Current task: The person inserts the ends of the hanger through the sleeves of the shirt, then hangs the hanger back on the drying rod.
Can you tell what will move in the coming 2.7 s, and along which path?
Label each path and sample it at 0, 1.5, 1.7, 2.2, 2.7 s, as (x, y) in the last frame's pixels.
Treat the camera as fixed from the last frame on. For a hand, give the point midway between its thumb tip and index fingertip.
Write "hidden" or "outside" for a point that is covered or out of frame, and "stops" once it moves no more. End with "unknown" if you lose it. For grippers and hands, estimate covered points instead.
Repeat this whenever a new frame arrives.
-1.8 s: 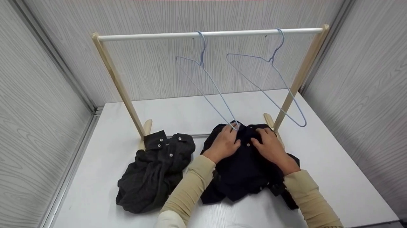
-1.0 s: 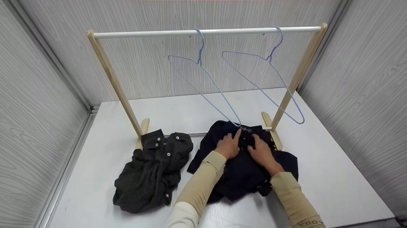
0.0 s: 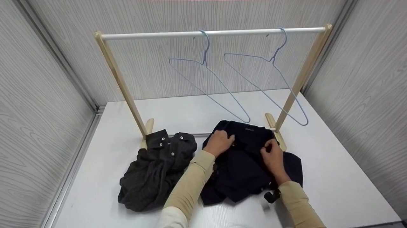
left hand: (227, 137) (216, 141) (217, 141) (216, 144) (217, 147)
right hand: (262, 144) (271, 145) (273, 141) (281, 109) (284, 81)

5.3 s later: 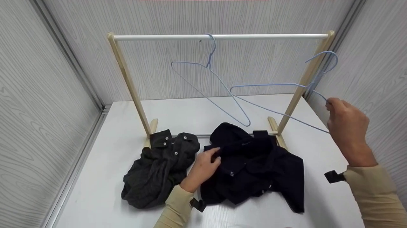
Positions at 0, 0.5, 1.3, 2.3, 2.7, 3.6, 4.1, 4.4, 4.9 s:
blue wire hanger: (301, 98) (311, 113) (284, 136) (267, 144) (257, 146) (243, 147) (243, 147) (239, 143) (236, 142)
left hand: (217, 149) (217, 148) (219, 145) (222, 149) (228, 145) (237, 139) (236, 139) (232, 135) (230, 132)
right hand: (326, 101) (335, 113) (308, 129) (288, 137) (278, 140) (258, 143) (258, 143) (270, 140) (281, 137)

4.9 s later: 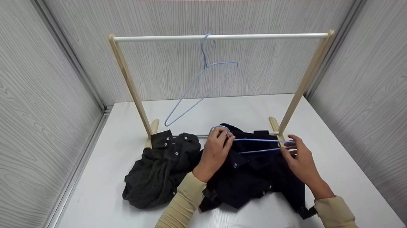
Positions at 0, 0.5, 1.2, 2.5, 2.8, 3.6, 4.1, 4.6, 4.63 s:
navy button-up shirt: (249, 171) (250, 171) (249, 171) (257, 168) (257, 168) (254, 170) stops
blue wire hanger: (237, 142) (237, 141) (238, 142) (244, 140) (246, 141) (248, 142) (249, 141) (256, 139) (257, 139)
left hand: (231, 133) (230, 132) (230, 130) (236, 130) (239, 135) (244, 138) (241, 136) (231, 139) (231, 139)
right hand: (282, 137) (268, 145) (272, 146) (296, 134) (284, 135) (264, 138) (267, 137) (274, 135) (275, 135)

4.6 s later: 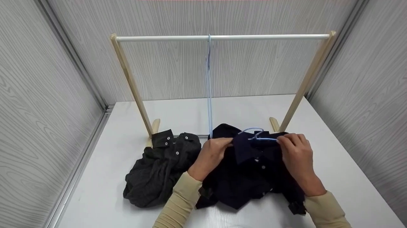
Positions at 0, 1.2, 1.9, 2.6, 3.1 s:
navy button-up shirt: (253, 168) (254, 167) (256, 166) (259, 164) (264, 161)
blue wire hanger: (258, 139) (265, 135) (267, 132) (274, 123) (279, 115)
left hand: (232, 139) (221, 138) (215, 138) (206, 130) (190, 83)
right hand: (276, 135) (288, 134) (302, 140) (313, 134) (319, 129)

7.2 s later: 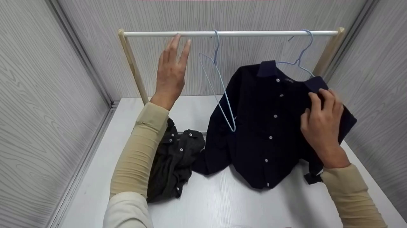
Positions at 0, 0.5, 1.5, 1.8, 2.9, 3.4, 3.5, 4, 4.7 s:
dark gray button-up shirt: (175, 160) (175, 160) (170, 164) (171, 165) (177, 167) (179, 167) (180, 167) (179, 165) (183, 163)
left hand: (179, 50) (178, 80) (172, 134) (176, 142) (187, 147) (185, 148) (181, 147) (168, 142) (166, 137)
right hand: (307, 98) (275, 111) (217, 136) (202, 142) (201, 149) (203, 142) (203, 141) (210, 145) (219, 135)

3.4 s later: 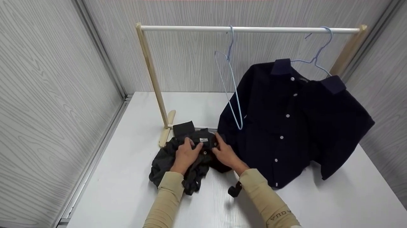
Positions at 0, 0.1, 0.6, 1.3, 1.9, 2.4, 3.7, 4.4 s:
dark gray button-up shirt: (188, 160) (189, 160) (189, 158) (192, 156) (195, 156) (198, 158) stops
left hand: (195, 142) (191, 141) (178, 135) (176, 130) (179, 130) (186, 134) (190, 136) (191, 136)
right hand: (212, 137) (213, 137) (219, 141) (229, 131) (238, 129) (244, 128) (243, 100) (230, 102)

